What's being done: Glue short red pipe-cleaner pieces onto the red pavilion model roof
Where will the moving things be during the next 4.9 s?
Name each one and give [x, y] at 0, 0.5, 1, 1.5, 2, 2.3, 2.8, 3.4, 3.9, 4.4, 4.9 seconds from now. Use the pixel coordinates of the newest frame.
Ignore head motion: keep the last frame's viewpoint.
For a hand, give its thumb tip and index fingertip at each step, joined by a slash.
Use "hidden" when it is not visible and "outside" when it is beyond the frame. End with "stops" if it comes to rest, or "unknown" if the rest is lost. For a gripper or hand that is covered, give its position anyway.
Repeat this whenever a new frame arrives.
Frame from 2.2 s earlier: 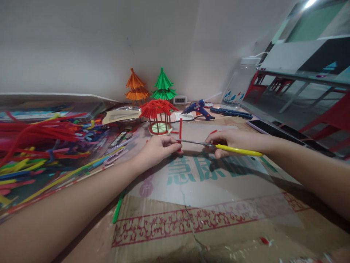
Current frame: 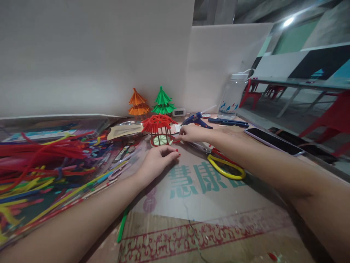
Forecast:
red pipe-cleaner length: [177, 140] [179, 136] [179, 143] [179, 145] [180, 147] [180, 147] [180, 149] stops
short red pipe-cleaner piece: [177, 150] [171, 143] [176, 148] [178, 150] hidden hidden hidden hidden hidden hidden [177, 152]
left hand: [179, 153]/[178, 156] [174, 146]/[173, 148] [180, 151]/[179, 154] [180, 153]/[181, 158] [181, 156]/[181, 160] [180, 154]/[181, 159] [181, 155]/[181, 158] [181, 156]/[181, 158] [182, 156]/[181, 159] [182, 158]/[180, 159] [181, 156]/[178, 157]
right hand: [175, 139]/[181, 139] [183, 140]/[186, 141] [179, 146]/[183, 147] [178, 149]/[181, 149] [177, 150]/[181, 151] [177, 151]/[181, 153] [176, 151]/[181, 152] [175, 152]/[181, 152] [176, 152]/[182, 152] [176, 152]/[181, 152] [202, 155]/[199, 150]

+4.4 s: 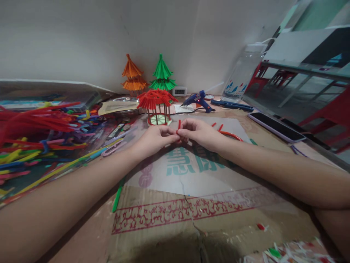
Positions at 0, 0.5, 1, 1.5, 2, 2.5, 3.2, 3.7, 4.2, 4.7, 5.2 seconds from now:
yellow and red handled scissors: [224, 134] [211, 140] [213, 136] [227, 133] [218, 138] [216, 139] [217, 139] [217, 140] [217, 140] [217, 136] [221, 139]
red pipe-cleaner length: [179, 127] [178, 127] [178, 126] [178, 126] [179, 127] [180, 128] [180, 128] [180, 128] [181, 128] [178, 121] [175, 114]
right hand: [174, 131]/[180, 132] [202, 136]/[199, 131] [214, 138]/[206, 132] [215, 141]/[210, 132] [209, 148]/[206, 140] [208, 148]/[206, 143] [207, 149]/[205, 144] unknown

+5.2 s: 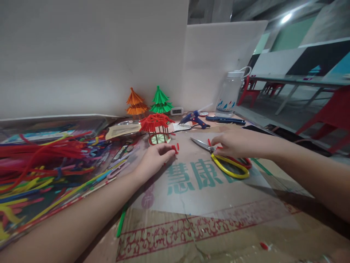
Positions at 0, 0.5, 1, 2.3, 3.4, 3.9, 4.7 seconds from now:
red pipe-cleaner length: [173, 134] [175, 137] [176, 141] [174, 146] [174, 146] [173, 146] hidden
left hand: [175, 151]/[176, 151] [175, 149]/[174, 140] [176, 149]/[177, 152] [176, 148]/[174, 152] stops
right hand: [212, 153]/[213, 150] [173, 134]/[174, 133] [177, 142]/[176, 143] [173, 148]/[176, 150] [173, 148]/[175, 149] [173, 147]/[176, 150] [180, 157]/[185, 160]

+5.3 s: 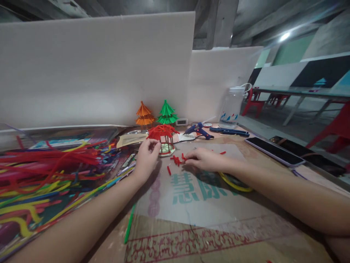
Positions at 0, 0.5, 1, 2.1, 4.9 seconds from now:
blue hot glue gun: [197, 129] [197, 129] [197, 129] [198, 129] [203, 157]
left hand: [160, 145]/[159, 145] [154, 150]/[150, 141] [160, 148]/[161, 149] [165, 149]/[157, 140] [169, 155]/[169, 146]
right hand: [185, 164]/[185, 168] [181, 177]/[169, 167] [173, 185]/[161, 170] [205, 129]/[208, 135] [194, 166]/[197, 158]

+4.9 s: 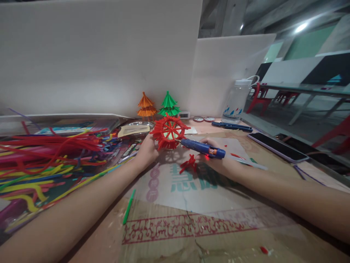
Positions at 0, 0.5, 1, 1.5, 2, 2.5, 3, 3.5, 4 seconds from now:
blue hot glue gun: [203, 149] [203, 149] [203, 149] [202, 149] [202, 148] [205, 147] [203, 148] [201, 146] [203, 116]
right hand: [194, 157]/[198, 149] [194, 156]/[197, 150] [194, 156]/[196, 151] [194, 156]/[196, 151] [194, 155]/[196, 150] [195, 155]/[199, 148] [193, 155]/[198, 149] [193, 153]/[198, 148] [198, 122]/[201, 122]

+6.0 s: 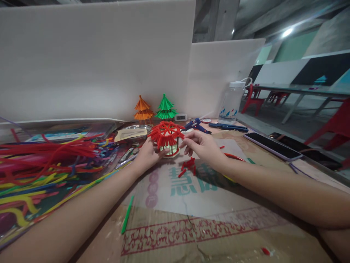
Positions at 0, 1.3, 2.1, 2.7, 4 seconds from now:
right hand: [182, 140]/[184, 141] [179, 146]/[181, 152] [178, 142]/[182, 153] [177, 146]/[182, 151] [198, 132]/[197, 126]

